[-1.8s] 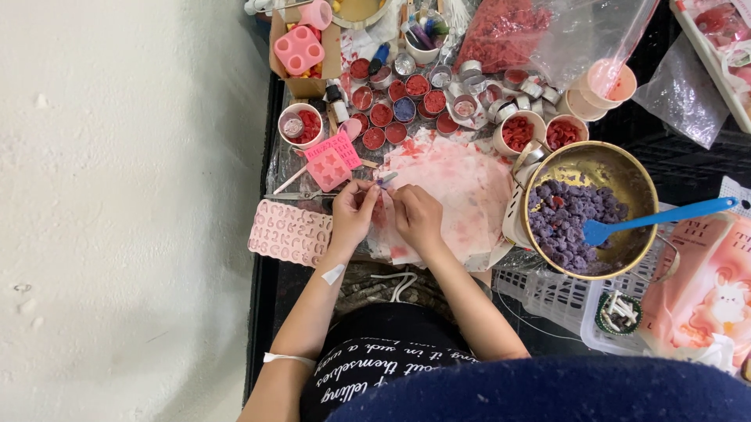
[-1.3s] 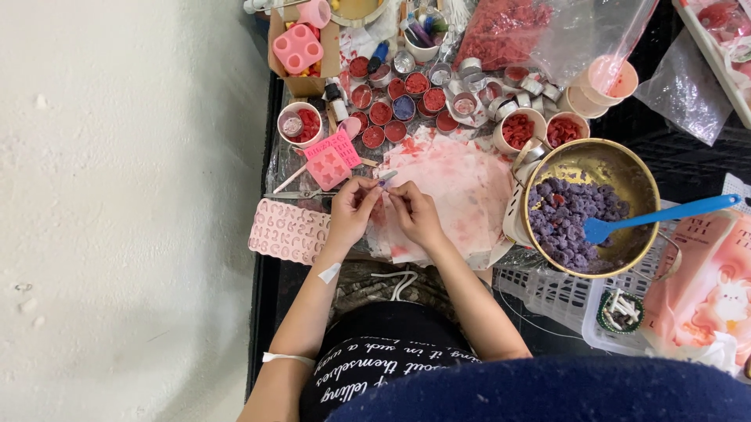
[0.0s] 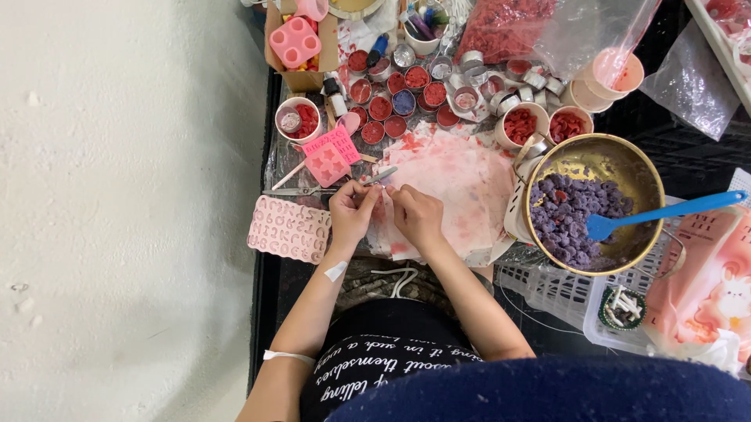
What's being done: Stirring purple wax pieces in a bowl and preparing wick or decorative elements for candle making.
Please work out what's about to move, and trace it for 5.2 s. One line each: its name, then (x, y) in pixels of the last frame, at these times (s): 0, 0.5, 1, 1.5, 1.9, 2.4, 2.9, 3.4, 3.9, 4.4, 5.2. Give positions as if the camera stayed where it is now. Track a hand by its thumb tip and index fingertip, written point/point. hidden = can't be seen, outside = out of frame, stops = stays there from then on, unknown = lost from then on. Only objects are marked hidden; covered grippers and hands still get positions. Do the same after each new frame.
flat wooden stick with purple wax on its tip: hidden (355, 193) (351, 192) (334, 190) (263, 166) hidden hidden hidden hidden hidden hidden
left hand: (376, 188)/(368, 201) (375, 189)/(365, 195) (370, 188)/(370, 178) (355, 184)/(354, 186) (282, 160)/(274, 165) (323, 176)/(329, 169) (373, 191)/(375, 182) (377, 193)/(382, 189) (377, 194)/(377, 198) (379, 191)/(377, 192) (379, 190)/(379, 189)

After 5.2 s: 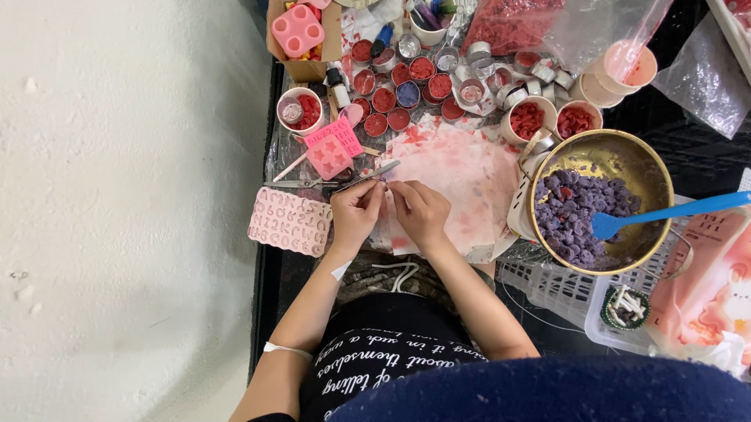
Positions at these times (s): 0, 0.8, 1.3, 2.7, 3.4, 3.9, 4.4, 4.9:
flat wooden stick with purple wax on its tip: hidden (365, 196) (354, 190) (273, 150) (326, 179) (332, 185) (319, 179) (331, 183)
thin metal needle tool: (387, 185) (390, 184) (386, 186) (403, 169) (380, 170) (382, 174) (397, 164) (381, 174)
left hand: (382, 185)/(382, 184) (383, 185)/(383, 188) (380, 189)/(377, 174) (284, 137)/(280, 138) (318, 166)/(342, 164) (330, 172)/(345, 166) (317, 172)/(328, 161) (328, 178)/(339, 165)
right hand: (396, 187)/(394, 183) (398, 185)/(397, 184) (393, 189)/(393, 186) (406, 173)/(408, 167) (383, 175)/(390, 174) (381, 178)/(388, 173) (397, 169)/(405, 166) (387, 181)/(391, 175)

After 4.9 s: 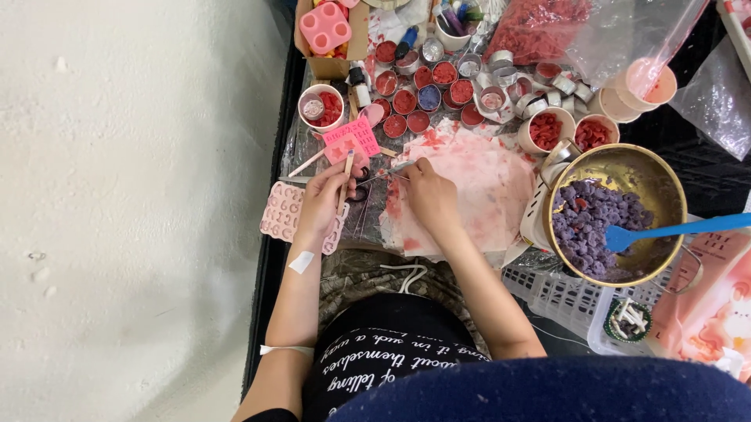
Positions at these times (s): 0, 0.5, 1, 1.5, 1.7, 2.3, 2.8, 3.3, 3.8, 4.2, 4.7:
flat wooden stick with purple wax on its tip: (346, 179) (345, 187) (344, 179) (373, 171) (376, 171) (409, 171) (438, 174) stops
thin metal needle tool: (397, 173) (367, 139) (360, 182) (389, 196) (392, 195) (412, 190) (435, 190) stops
left hand: (344, 174)/(355, 162) (336, 174)/(344, 155) (335, 172)/(336, 160) (372, 180)/(378, 164) (375, 185)/(383, 171) (399, 181)/(407, 168) (427, 190)/(433, 185) (428, 191)/(428, 192) (429, 194)/(428, 194) (431, 193)/(423, 200) (429, 195)/(429, 196)
right hand: (402, 181)/(406, 176) (360, 147)/(365, 140) (369, 183)/(369, 181) (388, 198)/(394, 188) (391, 198)/(394, 190) (413, 196)/(414, 190) (442, 195)/(441, 191) stops

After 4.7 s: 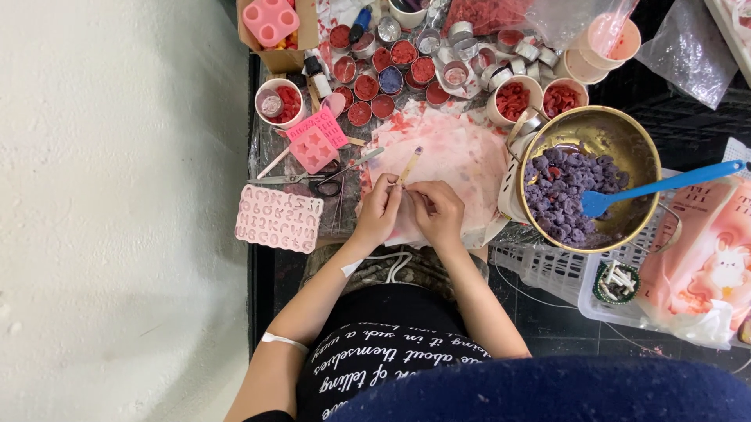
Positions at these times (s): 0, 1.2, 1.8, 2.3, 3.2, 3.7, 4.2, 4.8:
flat wooden stick with purple wax on its tip: (406, 170) (410, 172) (431, 175) (429, 181) (423, 176) (426, 177) (420, 174) (426, 179)
thin metal needle tool: (406, 188) (434, 197) (582, 195) (581, 189) (422, 196) (424, 195) (536, 225) (577, 200)
left hand: (399, 188)/(400, 188) (402, 188)/(405, 197) (422, 197)/(434, 188) (417, 198)/(422, 203) (412, 193)/(412, 193) (415, 193)/(410, 201) (413, 194)/(420, 196) (415, 193)/(417, 206)
right hand: (412, 189)/(411, 185) (442, 201)/(441, 197) (579, 202)/(588, 193) (566, 199)/(580, 193) (428, 199)/(426, 193) (431, 197)/(431, 193) (527, 201)/(524, 195) (563, 193)/(573, 202)

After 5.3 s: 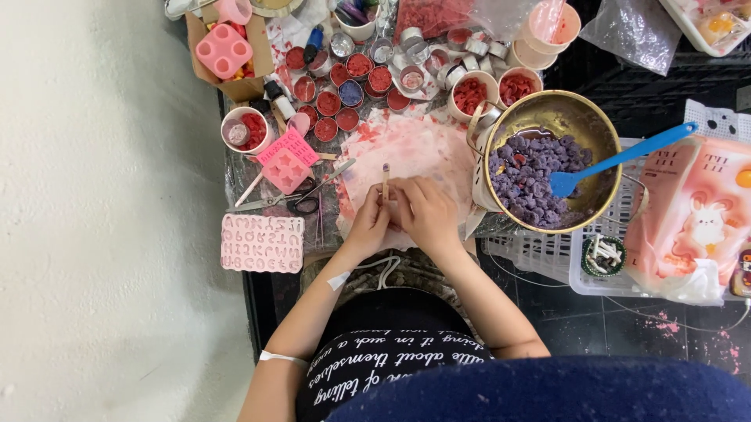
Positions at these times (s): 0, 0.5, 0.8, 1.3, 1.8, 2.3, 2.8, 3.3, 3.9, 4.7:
flat wooden stick with purple wax on its tip: (385, 188) (380, 192) (374, 192) (377, 196) (377, 196) (372, 197) (364, 200) (351, 199) (225, 181) (309, 199)
thin metal needle tool: (393, 188) (386, 189) (382, 189) (385, 189) (386, 188) (392, 183) (380, 190) stops
left hand: (388, 204)/(393, 189) (380, 195)/(380, 203) (378, 191)/(383, 192) (379, 192)/(382, 195) (381, 190)/(383, 197) (379, 190)/(381, 199) (387, 198)/(386, 189) (372, 195)/(372, 194) (242, 171)/(238, 175) (318, 186)/(327, 179)

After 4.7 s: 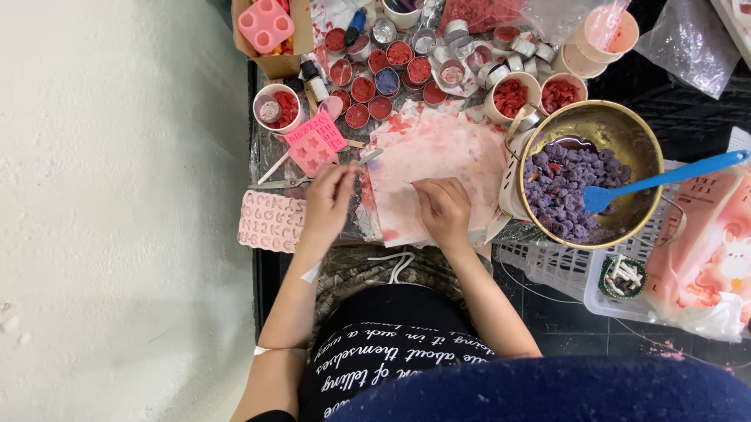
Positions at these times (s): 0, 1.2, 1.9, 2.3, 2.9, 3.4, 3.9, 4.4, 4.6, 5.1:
flat wooden stick with purple wax on its tip: (338, 185) (384, 185) (389, 190) stops
left hand: (349, 173)/(357, 167) (394, 184)/(400, 178) (402, 189)/(405, 183) (405, 188)/(407, 187) (397, 191)/(408, 195) (396, 189)/(399, 203) (397, 187)/(394, 206) (400, 188)/(400, 196) stops

